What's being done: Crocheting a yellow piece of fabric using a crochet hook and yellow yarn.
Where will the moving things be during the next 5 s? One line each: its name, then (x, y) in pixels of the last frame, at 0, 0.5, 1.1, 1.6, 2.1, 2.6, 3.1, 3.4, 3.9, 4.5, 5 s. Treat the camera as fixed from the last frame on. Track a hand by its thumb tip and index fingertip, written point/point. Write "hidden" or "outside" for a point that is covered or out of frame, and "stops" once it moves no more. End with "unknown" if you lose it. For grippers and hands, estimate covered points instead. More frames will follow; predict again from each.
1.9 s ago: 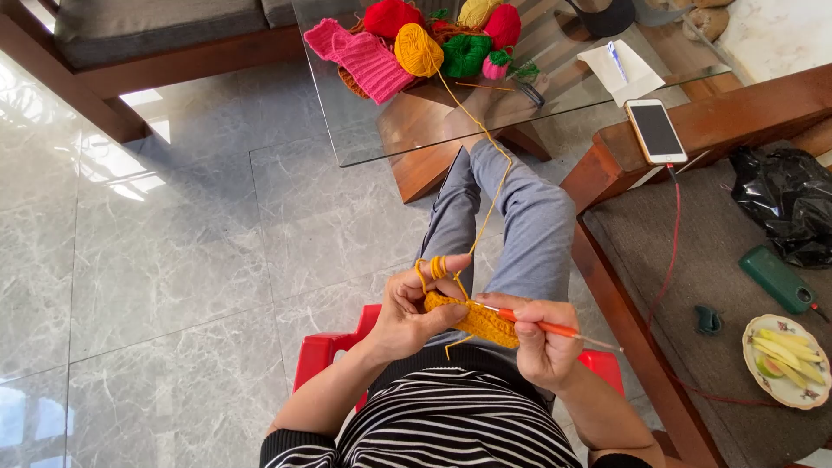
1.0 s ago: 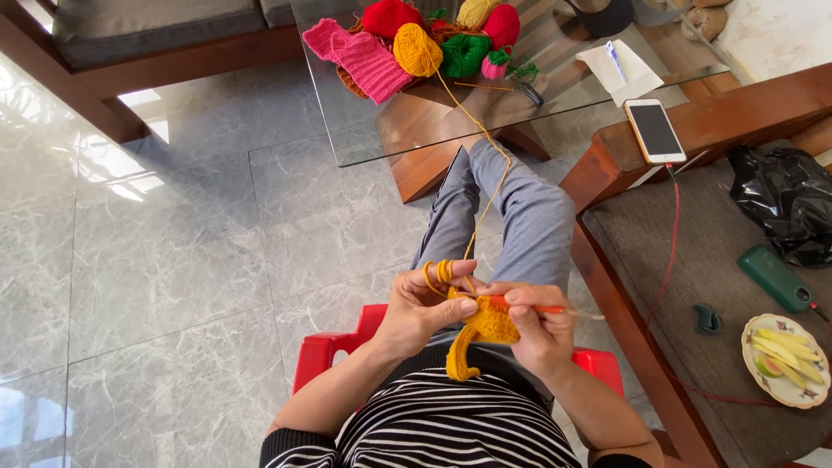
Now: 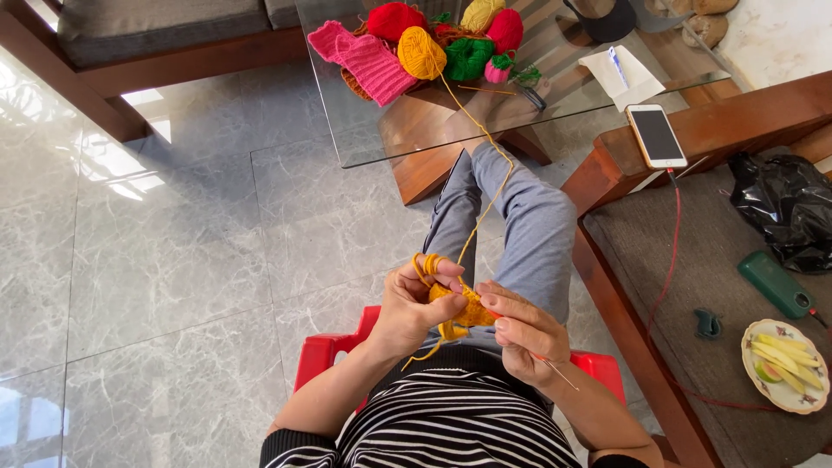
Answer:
orange crochet hook: (517, 333) (538, 347) (544, 325) (522, 292) (536, 281) (525, 286) (531, 296) (538, 301) (550, 309) (551, 304) (524, 300)
yellow crocheted piece: (464, 311) (464, 325) (444, 353) (474, 314) (499, 321) (494, 323) (487, 322) (480, 320) (468, 308) (472, 313) (482, 317)
left hand: (463, 297)/(458, 273) (459, 310)/(450, 297) (456, 336)/(451, 315) (481, 319)/(458, 293) (429, 254)/(415, 211) (487, 323)/(443, 226) (484, 316)/(480, 269) (479, 305)/(471, 266) (469, 297)/(465, 271) (476, 303)/(472, 291) (486, 316)/(423, 228)
right hand: (504, 337)/(499, 325) (520, 343)/(512, 337) (527, 335)/(512, 331) (521, 293)/(507, 286) (537, 277)/(523, 280) (522, 284)/(511, 285) (527, 294)/(516, 291) (531, 297)/(518, 293) (541, 310)/(529, 297) (548, 304)/(531, 297) (524, 299)/(509, 292)

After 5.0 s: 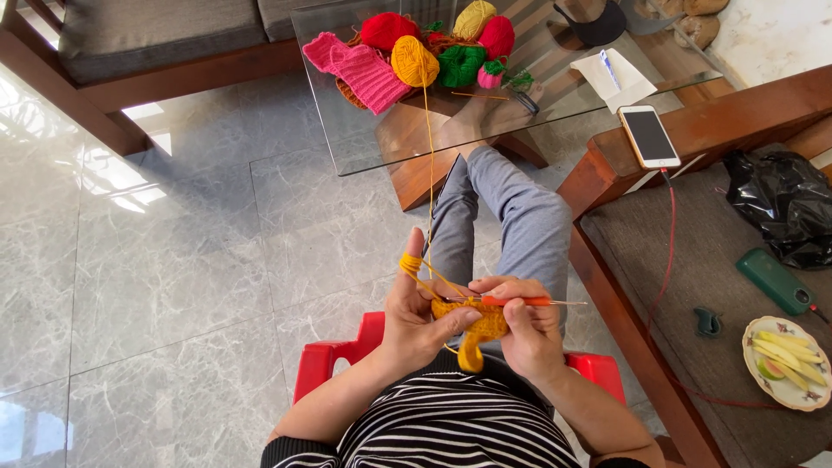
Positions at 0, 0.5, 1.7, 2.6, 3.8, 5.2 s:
orange crochet hook: (517, 302) (512, 321) (542, 303) (532, 336) (516, 341) (485, 341)
yellow crocheted piece: (476, 320) (468, 310) (485, 326) (479, 320) (474, 316) (468, 301)
left hand: (479, 318)/(416, 233) (477, 317)/(414, 231) (466, 326)/(459, 251) (464, 308)/(467, 296) (462, 301)/(469, 280) (449, 296)/(449, 259)
right hand: (517, 301)/(502, 295) (483, 317)/(479, 304) (541, 302)/(528, 302) (511, 330)/(508, 318) (488, 333)/(489, 319) (469, 331)/(472, 327)

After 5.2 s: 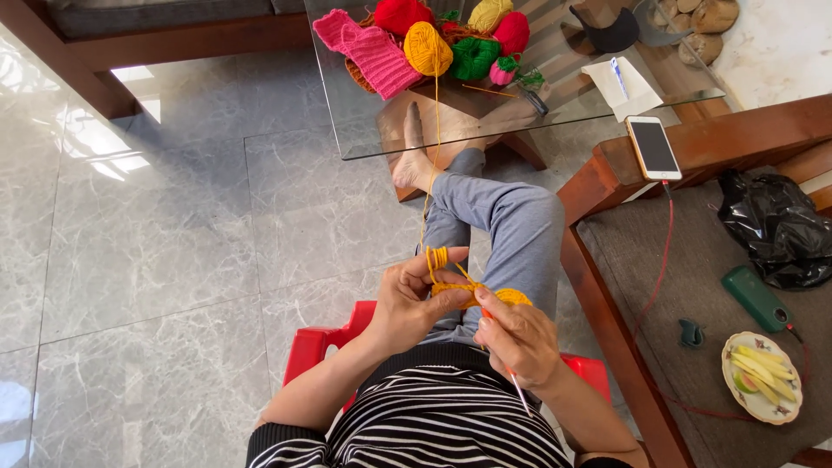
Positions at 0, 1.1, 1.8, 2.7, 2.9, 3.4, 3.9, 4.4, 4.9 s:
orange crochet hook: (498, 338) (542, 301) (537, 334) (532, 314) (538, 301) (531, 295) (517, 334) (528, 337) (497, 323)
yellow crocheted piece: (484, 296) (491, 325) (477, 306) (482, 313) (493, 312) (495, 331) (479, 299) (480, 306) (467, 298)
left hand: (465, 291)/(467, 253) (470, 310)/(472, 277) (464, 294)/(458, 268) (482, 310)/(483, 273) (489, 311)/(483, 273) (480, 340)/(444, 203) (486, 323)/(464, 231) (480, 318)/(452, 216) (483, 300)/(466, 273)
right hand: (482, 327)/(486, 323) (541, 303)/(530, 299) (517, 331)/(513, 327) (517, 316)/(511, 309) (534, 300)/(525, 296) (525, 298)/(515, 298) (493, 338)/(491, 328) (508, 337)/(504, 330) (479, 308)/(483, 301)

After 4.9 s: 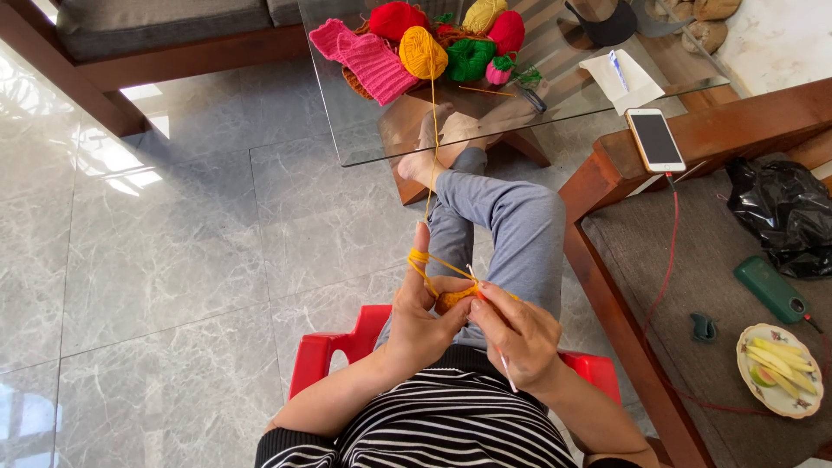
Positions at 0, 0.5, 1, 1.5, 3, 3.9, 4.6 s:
orange crochet hook: (490, 325) (531, 329) (535, 349) (545, 330) (535, 311) (536, 310) (527, 302)
yellow crocheted piece: (460, 300) (477, 335) (473, 324) (486, 348) (483, 327) (478, 340) (487, 331)
left hand: (477, 302)/(459, 275) (464, 325)/(452, 223) (465, 311)/(451, 229) (468, 330)/(487, 280) (474, 321)/(470, 256) (470, 334)/(483, 273) (471, 311)/(449, 231)
right hand: (473, 310)/(476, 303) (516, 330)/(508, 323) (515, 345)/(511, 335) (535, 330)/(523, 322) (527, 314)/(519, 305) (532, 315)/(527, 311) (529, 303)/(524, 300)

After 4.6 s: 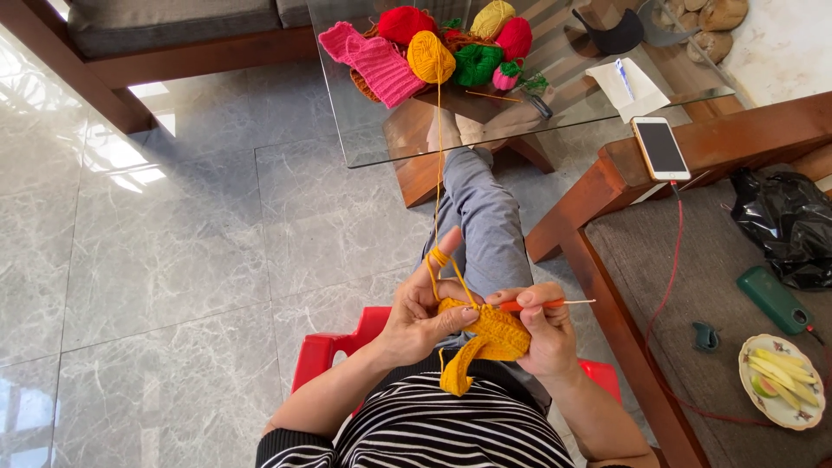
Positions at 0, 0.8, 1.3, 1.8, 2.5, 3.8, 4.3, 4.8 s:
orange crochet hook: (530, 306) (532, 304) (540, 310) (547, 330) (539, 312) (538, 304) (542, 313) (549, 311)
left hand: (475, 313)/(455, 233) (477, 318)/(432, 218) (470, 322)/(450, 224) (462, 322)/(465, 246) (474, 333)/(435, 220) (471, 343)/(473, 246) (469, 336)/(465, 240) (471, 334)/(470, 245)
right hand: (533, 307)/(528, 303) (535, 304)/(530, 301) (534, 311)/(532, 308) (528, 335)/(522, 331) (529, 316)/(525, 314) (529, 308)/(521, 310) (528, 313)/(523, 311) (537, 312)/(529, 309)

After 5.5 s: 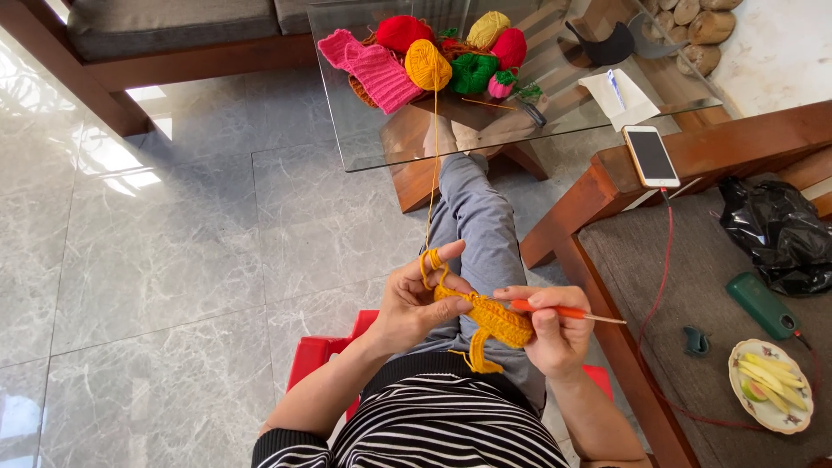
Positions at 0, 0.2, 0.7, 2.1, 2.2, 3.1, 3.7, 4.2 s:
orange crochet hook: (549, 309) (546, 311) (511, 331) (520, 336) (514, 339) (517, 319) (531, 328) (518, 329)
yellow crocheted piece: (490, 319) (490, 317) (470, 291) (479, 296) (470, 302) (470, 303) (475, 312) (474, 294)
left hand: (473, 309)/(463, 244) (476, 309)/(467, 248) (470, 296)/(418, 237) (384, 286)/(420, 258) (436, 332)/(422, 215) (482, 309)/(468, 246) (475, 317)/(448, 234) (433, 257)/(432, 242)
right hand: (547, 309)/(537, 301) (541, 310)/(535, 305) (489, 323)/(493, 311) (510, 327)/(501, 331) (504, 335)/(493, 337) (501, 308)/(493, 309) (513, 324)/(512, 321) (495, 325)/(492, 321)

